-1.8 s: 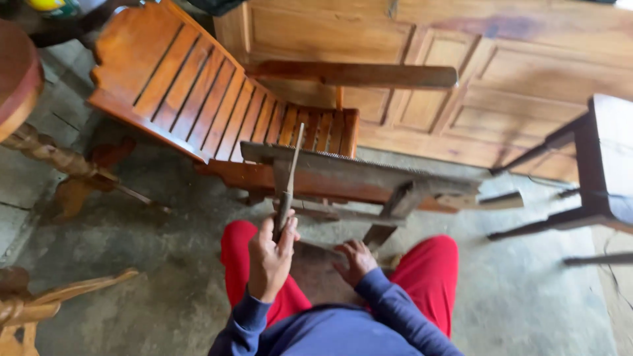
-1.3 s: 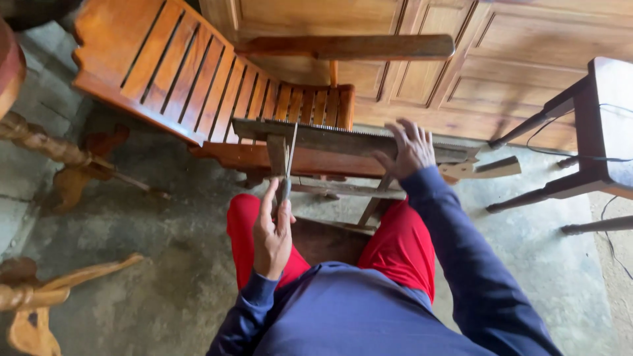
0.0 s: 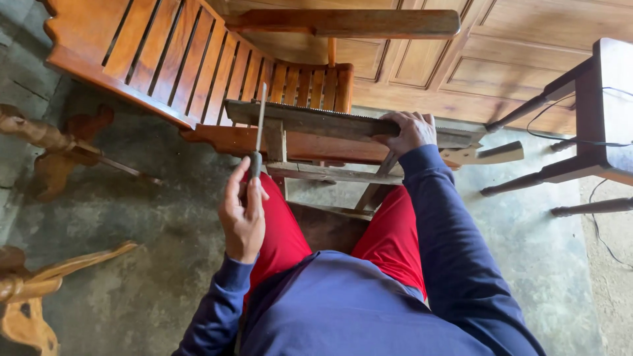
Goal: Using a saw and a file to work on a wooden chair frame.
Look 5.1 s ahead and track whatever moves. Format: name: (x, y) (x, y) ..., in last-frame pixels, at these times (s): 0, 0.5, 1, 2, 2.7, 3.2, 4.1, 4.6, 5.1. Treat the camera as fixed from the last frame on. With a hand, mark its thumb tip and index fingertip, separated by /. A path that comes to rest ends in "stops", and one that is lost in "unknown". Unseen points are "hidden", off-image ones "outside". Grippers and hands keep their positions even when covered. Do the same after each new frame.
metal file with dark handle: (258, 146) (212, 136) (213, 131) (297, 162) (297, 163) (301, 162) (303, 165) stops
left hand: (254, 182)/(247, 161) (234, 167)/(237, 169) (230, 161)/(233, 159) (298, 198)/(282, 169) (296, 193)/(291, 166) (291, 194)/(293, 170) (299, 195)/(296, 170) (301, 195)/(299, 169) (302, 195)/(301, 170)
right hand: (374, 140)/(382, 120) (380, 148)/(386, 125) (383, 149)/(387, 127) (341, 191)/(352, 163) (345, 186)/(346, 171) stops

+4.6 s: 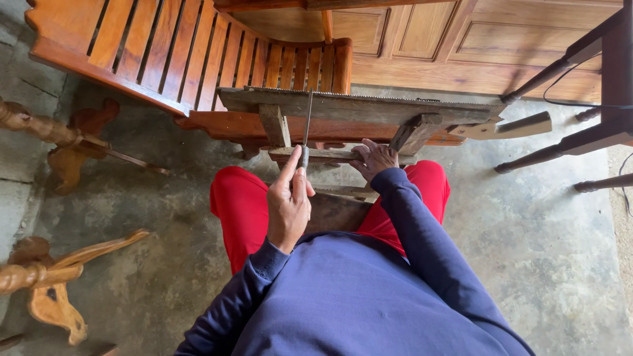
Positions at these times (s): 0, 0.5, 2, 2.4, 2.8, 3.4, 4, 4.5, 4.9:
metal file with dark handle: (306, 142) (307, 142) (307, 126) (309, 134) (312, 111) (310, 129) (313, 108) (309, 116) (311, 129)
left hand: (302, 172)/(300, 145) (303, 172)/(302, 147) (308, 150)/(302, 125) (308, 160)/(305, 134) (311, 136)/(306, 111) (308, 154)/(306, 130) (312, 131)/(306, 107) (309, 139)/(307, 116) (309, 153)/(307, 129)

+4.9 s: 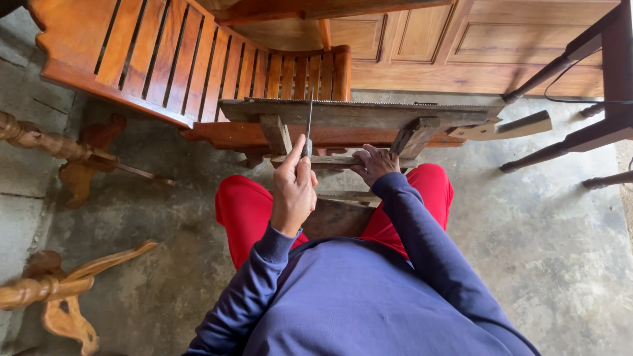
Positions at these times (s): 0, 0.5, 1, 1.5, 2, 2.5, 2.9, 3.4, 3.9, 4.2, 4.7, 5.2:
metal file with dark handle: (309, 135) (311, 99) (306, 134) (308, 144) (311, 98) (308, 133) (306, 124) (307, 129) (307, 129) (307, 108) (308, 128) (311, 143)
left hand: (306, 160)/(304, 136) (310, 119)/(305, 98) (304, 159)/(303, 136) (306, 167)/(305, 142) (310, 121)/(308, 99) (304, 156)/(304, 133) (301, 152)/(301, 127) (300, 154)/(301, 129) (304, 150)/(303, 126) (303, 126)/(302, 104) (306, 152)/(304, 129) (310, 170)/(305, 142)

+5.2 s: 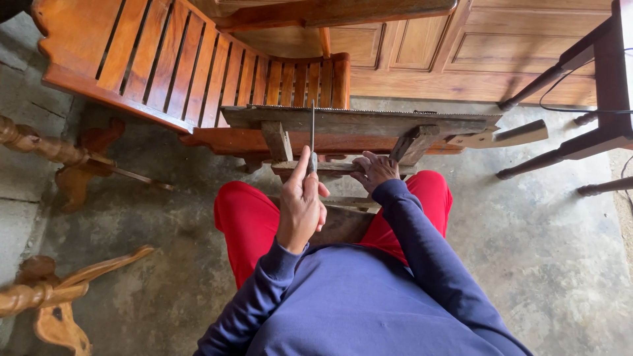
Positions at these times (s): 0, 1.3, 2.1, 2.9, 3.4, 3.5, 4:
metal file with dark handle: (313, 149) (309, 147) (310, 151) (310, 153) (308, 152) (308, 152) (310, 124)
left hand: (311, 176)/(306, 147) (306, 171)/(304, 146) (305, 176)/(305, 150) (308, 177)/(308, 151) (307, 175)/(305, 153) (307, 176)/(305, 156) (308, 143)/(306, 129)

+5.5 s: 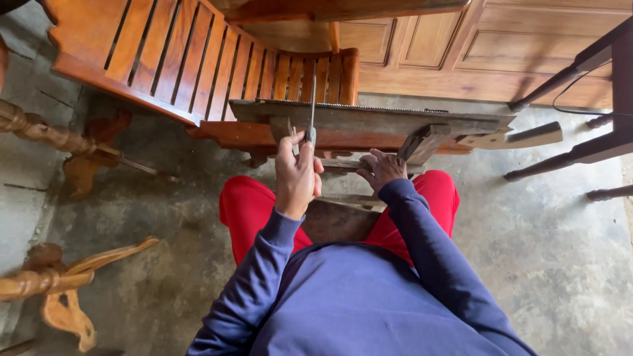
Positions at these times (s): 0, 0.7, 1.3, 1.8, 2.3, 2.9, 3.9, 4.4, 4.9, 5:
metal file with dark handle: (312, 125) (321, 134) (318, 145) (323, 104) (321, 134) (322, 116) (320, 131) (322, 110) (322, 108) (323, 115)
left hand: (309, 143)/(310, 136) (316, 158)/(317, 142) (315, 169)/(315, 148) (324, 127)/(319, 109) (317, 154)/(317, 136) (321, 132)/(320, 118) (319, 148)/(318, 132) (322, 128)/(319, 114) (322, 127)/(318, 112) (322, 137)/(318, 122)

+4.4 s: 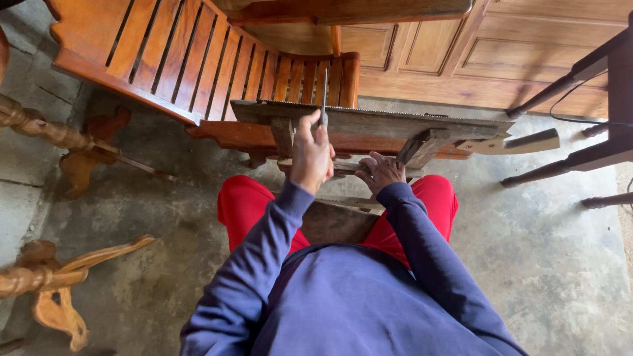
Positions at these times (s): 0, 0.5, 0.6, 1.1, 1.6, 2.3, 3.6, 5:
metal file with dark handle: (323, 112) (323, 110) (324, 117) (325, 117) (317, 151) (325, 118) (329, 129) (319, 137)
left hand: (323, 130)/(320, 116) (323, 129)/(320, 114) (323, 139)/(319, 124) (326, 141)/(322, 125) (312, 175)/(313, 156) (323, 137)/(322, 123) (324, 148)/(324, 131) (317, 155)/(316, 140)

